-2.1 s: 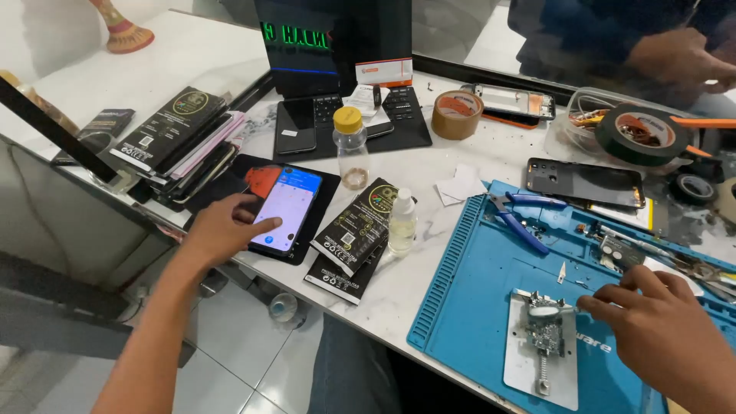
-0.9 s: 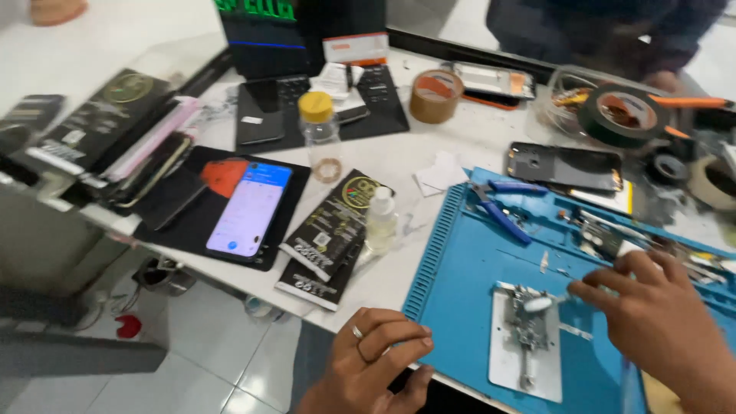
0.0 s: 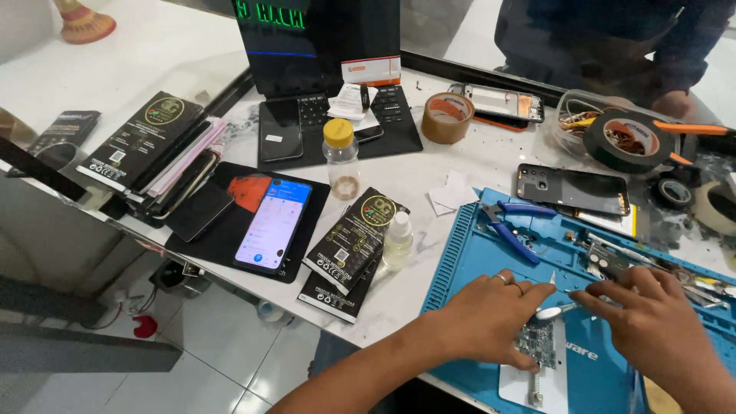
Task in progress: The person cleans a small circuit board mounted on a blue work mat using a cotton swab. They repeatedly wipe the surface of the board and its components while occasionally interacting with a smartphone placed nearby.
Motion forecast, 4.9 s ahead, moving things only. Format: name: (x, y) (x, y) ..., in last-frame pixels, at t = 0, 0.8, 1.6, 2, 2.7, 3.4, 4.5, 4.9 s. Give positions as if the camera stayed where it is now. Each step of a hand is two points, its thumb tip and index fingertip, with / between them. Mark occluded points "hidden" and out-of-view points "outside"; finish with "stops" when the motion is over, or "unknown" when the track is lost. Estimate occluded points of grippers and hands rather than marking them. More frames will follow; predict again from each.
white and teal cleaning toothbrush: (568, 307) (555, 307) (541, 319) (557, 308) (549, 311) (551, 305) (560, 320) (539, 346)
left hand: (535, 371)/(555, 283) (526, 364)/(551, 292) (521, 365)/(546, 293) (544, 360)/(544, 298) (532, 340)/(536, 291) (536, 361)/(541, 289) (525, 367)/(545, 305) (523, 362)/(546, 304)
right hand: (612, 317)/(575, 296) (579, 308)/(566, 290) (564, 314)/(556, 304) (573, 302)/(572, 298) (564, 307)/(558, 299) (576, 307)/(570, 292) (594, 339)/(577, 327) (585, 372)/(571, 369)

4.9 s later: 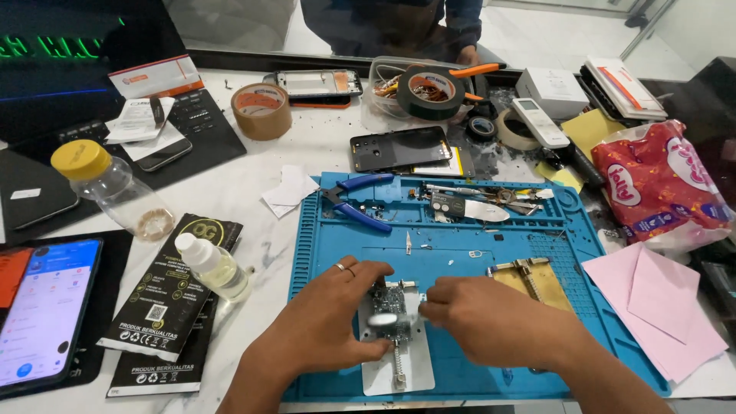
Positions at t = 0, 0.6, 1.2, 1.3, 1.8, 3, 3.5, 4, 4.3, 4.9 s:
white and teal cleaning toothbrush: (408, 317) (419, 291) (415, 313) (414, 318) (423, 325) (451, 261) (433, 285) (433, 284) (436, 288) (441, 296)
right hand: (451, 324)/(440, 327) (467, 302)/(437, 292) (440, 321)/(453, 330) (447, 327)/(443, 331) (452, 339)/(434, 331) (480, 282)/(459, 264) (459, 294)/(435, 276) (478, 292)/(447, 278) (484, 293)/(457, 291) (487, 302)/(458, 295)

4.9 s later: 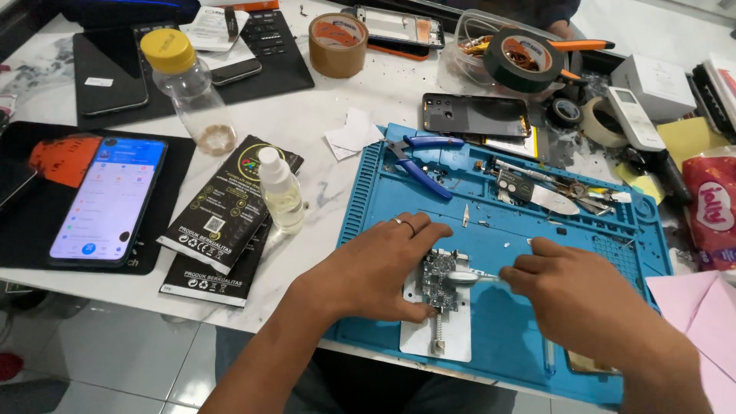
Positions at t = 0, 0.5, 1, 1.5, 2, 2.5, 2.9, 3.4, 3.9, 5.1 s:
white and teal cleaning toothbrush: (486, 276) (461, 285) (492, 294) (461, 297) (506, 269) (475, 269) (477, 253) (484, 253) (469, 274) (473, 260)
left hand: (430, 318)/(451, 233) (427, 316)/(452, 237) (423, 316)/(454, 237) (420, 315)/(454, 238) (430, 318)/(455, 241) (434, 313)/(461, 219) (432, 314)/(463, 222) (434, 312)/(463, 221) (433, 314)/(462, 224) (441, 317)/(463, 227)
right hand: (537, 293)/(505, 280) (507, 298)/(476, 278) (551, 302)/(510, 293) (509, 305)/(476, 290) (555, 286)/(522, 271) (515, 258)/(486, 256) (519, 251)/(488, 240) (529, 255)/(498, 243) (528, 273)/(490, 267) (527, 280)/(501, 273)

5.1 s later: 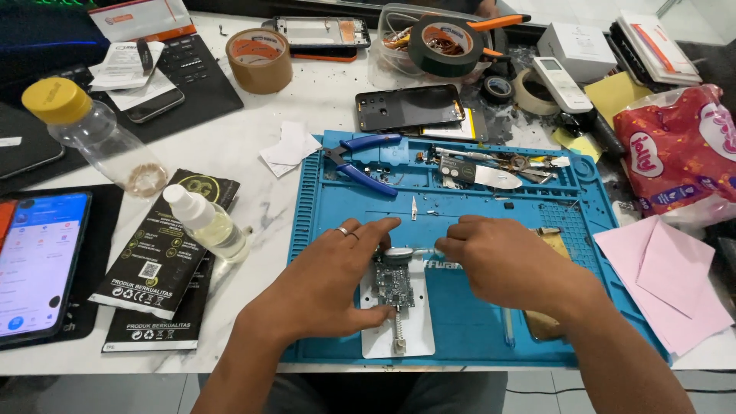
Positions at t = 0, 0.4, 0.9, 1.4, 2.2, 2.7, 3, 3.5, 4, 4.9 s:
white and teal cleaning toothbrush: (424, 251) (417, 294) (417, 266) (425, 245) (428, 252) (415, 246) (416, 245) (410, 255) (403, 269) (409, 255)
left hand: (393, 316)/(400, 223) (387, 313)/(400, 223) (391, 312)/(400, 218) (387, 315)/(394, 213) (387, 304)/(386, 201) stops
right hand: (477, 261)/(453, 258) (456, 300)/(453, 309) (449, 278)/(433, 279) (464, 253)/(439, 247) (461, 259)/(450, 264) (466, 250)/(430, 234) (463, 255)/(432, 237) (460, 264)/(426, 254) (457, 268)/(420, 264) (447, 257)/(424, 249)

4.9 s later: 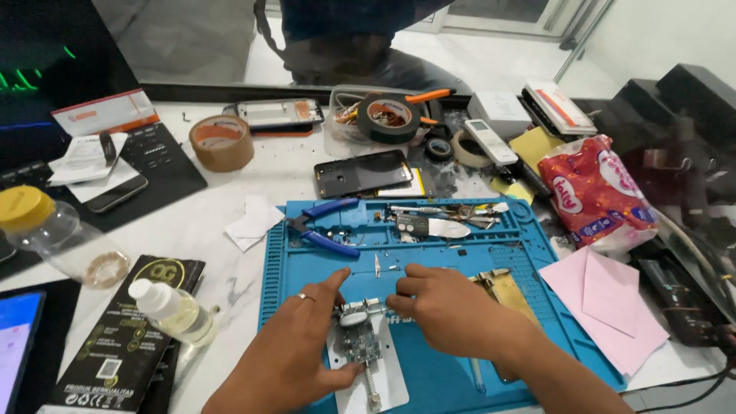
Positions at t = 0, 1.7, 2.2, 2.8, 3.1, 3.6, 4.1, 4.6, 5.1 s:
white and teal cleaning toothbrush: (377, 312) (443, 270) (378, 300) (381, 296) (384, 287) (373, 311) (393, 302) (384, 315) (396, 309)
left hand: (361, 372)/(347, 269) (355, 304)/(350, 292) (361, 329)/(346, 279) (363, 363)/(347, 273) (360, 368)/(349, 270) (361, 370)/(350, 273) stops
right hand: (412, 308)/(390, 304) (365, 305)/(379, 302) (392, 306)/(388, 288) (414, 292)/(393, 280) (413, 284)/(396, 273) (394, 320)/(388, 301) (425, 302)/(407, 291) (407, 317)/(397, 300) (434, 304)/(410, 297)

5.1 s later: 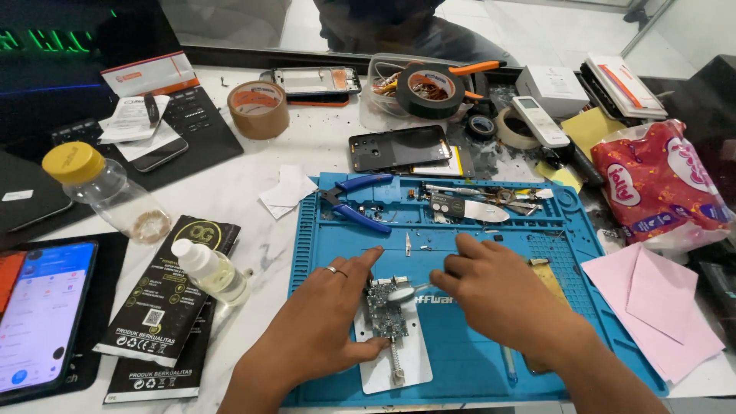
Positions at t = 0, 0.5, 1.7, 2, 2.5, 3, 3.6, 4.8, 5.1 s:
smartphone with lit screen: (44, 315) (44, 315) (44, 315) (44, 315) (44, 315) (54, 298) (31, 287) (302, 283) (301, 285)
white and teal cleaning toothbrush: (421, 287) (403, 295) (404, 282) (420, 278) (416, 278) (419, 273) (427, 269) (408, 284) (403, 296)
left hand: (387, 349)/(380, 249) (385, 347)/(380, 247) (382, 347)/(379, 248) (384, 347)/(379, 248) outside/(354, 344) (78, 322)/outside (69, 325)/outside (322, 322)/(260, 256) (321, 321)/(266, 255)
right hand: (461, 287)/(437, 277) (429, 299)/(426, 288) (428, 291)/(422, 274) (450, 284)/(436, 270) (448, 290)/(423, 270) (459, 279)/(425, 265) (461, 328)/(432, 266) (443, 289)/(416, 273) (430, 306)/(412, 284)

